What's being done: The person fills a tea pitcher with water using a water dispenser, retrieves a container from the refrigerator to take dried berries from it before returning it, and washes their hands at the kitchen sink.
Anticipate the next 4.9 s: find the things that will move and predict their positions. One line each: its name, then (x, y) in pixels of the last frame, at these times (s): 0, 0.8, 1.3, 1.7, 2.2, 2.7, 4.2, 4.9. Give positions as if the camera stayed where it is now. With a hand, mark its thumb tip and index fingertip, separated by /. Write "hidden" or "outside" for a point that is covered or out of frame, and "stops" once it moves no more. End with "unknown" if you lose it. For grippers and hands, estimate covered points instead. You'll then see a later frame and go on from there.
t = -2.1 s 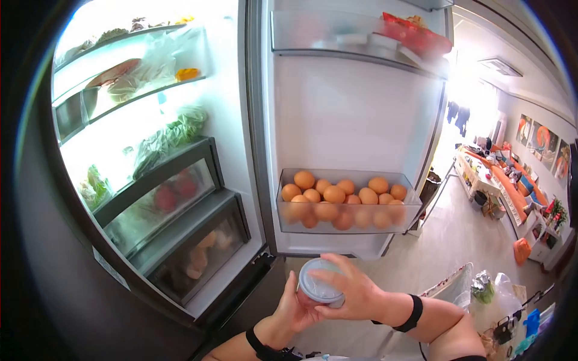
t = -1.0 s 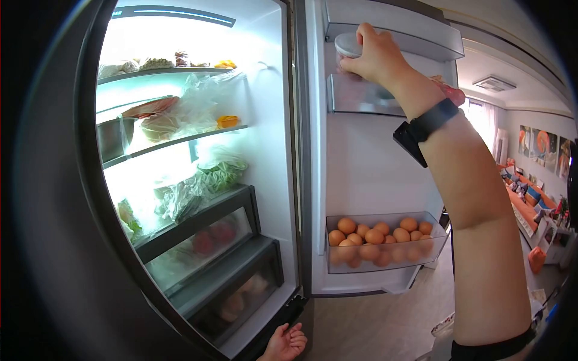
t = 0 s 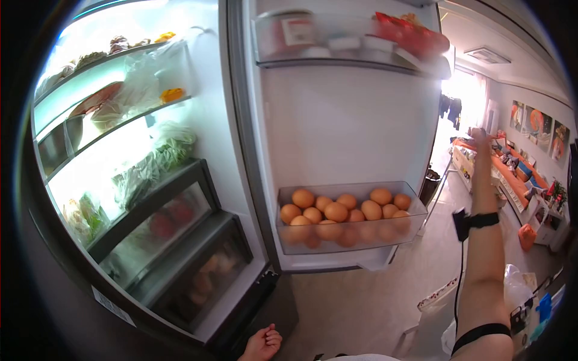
gray refrigerator door with shelves: (348, 135) (351, 149) (312, 192) (184, 211) (184, 211) hidden hidden hidden
left hand: (270, 327)/(270, 328) outside outside outside (296, 315)/(297, 314) (326, 224)/(328, 223) (218, 158)/(219, 157) (169, 171)/(169, 170)
right hand: (479, 142)/(470, 136) (417, 241)/(410, 237) (319, 340)/(309, 335) (325, 351)/(321, 347) (386, 314)/(386, 317) (384, 243)/(383, 246) (249, 162)/(249, 163) (189, 166)/(190, 167)

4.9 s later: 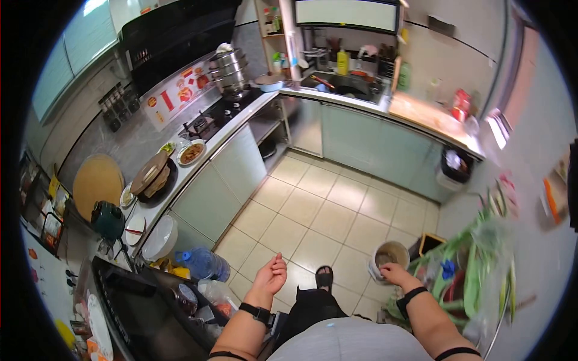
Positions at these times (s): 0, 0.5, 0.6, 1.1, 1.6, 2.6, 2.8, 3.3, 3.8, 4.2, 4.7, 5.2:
left hand: (275, 257)/(278, 253) (317, 129)/(320, 128) (322, 119)/(324, 117) (341, 84)/(342, 83) (355, 74)/(357, 73) (358, 76)/(359, 75) (359, 75)/(359, 74) (361, 75)/(360, 75) (359, 77)/(359, 76) (358, 75)/(361, 75) stops
right hand: (383, 271)/(381, 271) (408, 199)/(407, 204) (406, 181)/(405, 186) (375, 90)/(374, 91) (381, 77)/(384, 79) (384, 81)/(385, 85) (383, 80)/(385, 84) (384, 80)/(385, 84) (374, 74)/(375, 74) (357, 75)/(359, 73) stops

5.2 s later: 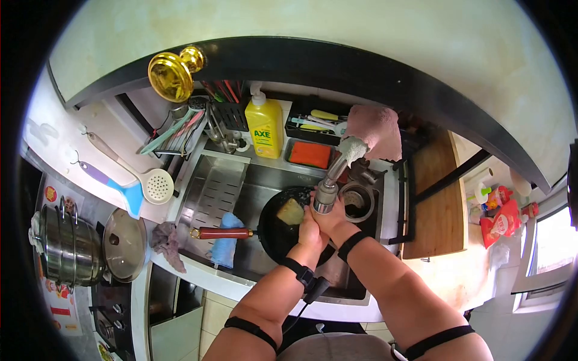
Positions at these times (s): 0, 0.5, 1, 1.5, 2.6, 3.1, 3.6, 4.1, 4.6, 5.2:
left hand: (308, 205)/(324, 199) (312, 206)/(322, 211) (322, 209)/(320, 209) (323, 208)/(323, 209) (323, 207)/(325, 208) (321, 208)/(320, 207) (320, 208)/(319, 206) (322, 210)/(321, 212) (304, 207)/(303, 220) (311, 203)/(313, 203)
right hand: (311, 203)/(315, 192) (313, 208)/(313, 211) (341, 215)/(333, 217) (334, 216)/(333, 211) (320, 223)/(320, 212) (339, 218)/(335, 214) (344, 221)/(338, 220) (346, 226)/(339, 225) (348, 229)/(343, 228) (350, 233)/(345, 231)

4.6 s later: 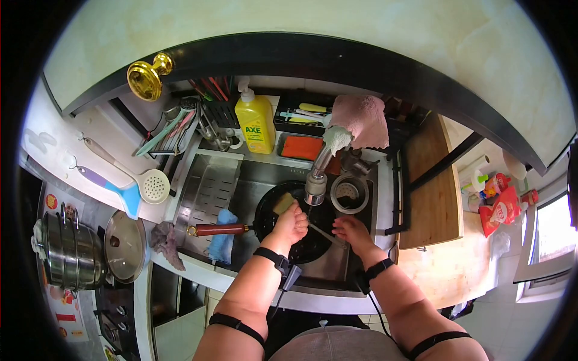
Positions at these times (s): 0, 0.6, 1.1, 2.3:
left hand: (296, 200)/(295, 213) (303, 196)/(305, 195) (313, 195)/(315, 196) (294, 213)/(289, 231)
right hand: (342, 220)/(337, 220) (344, 224)/(339, 223) (347, 224)/(342, 224) (360, 200)/(368, 185)

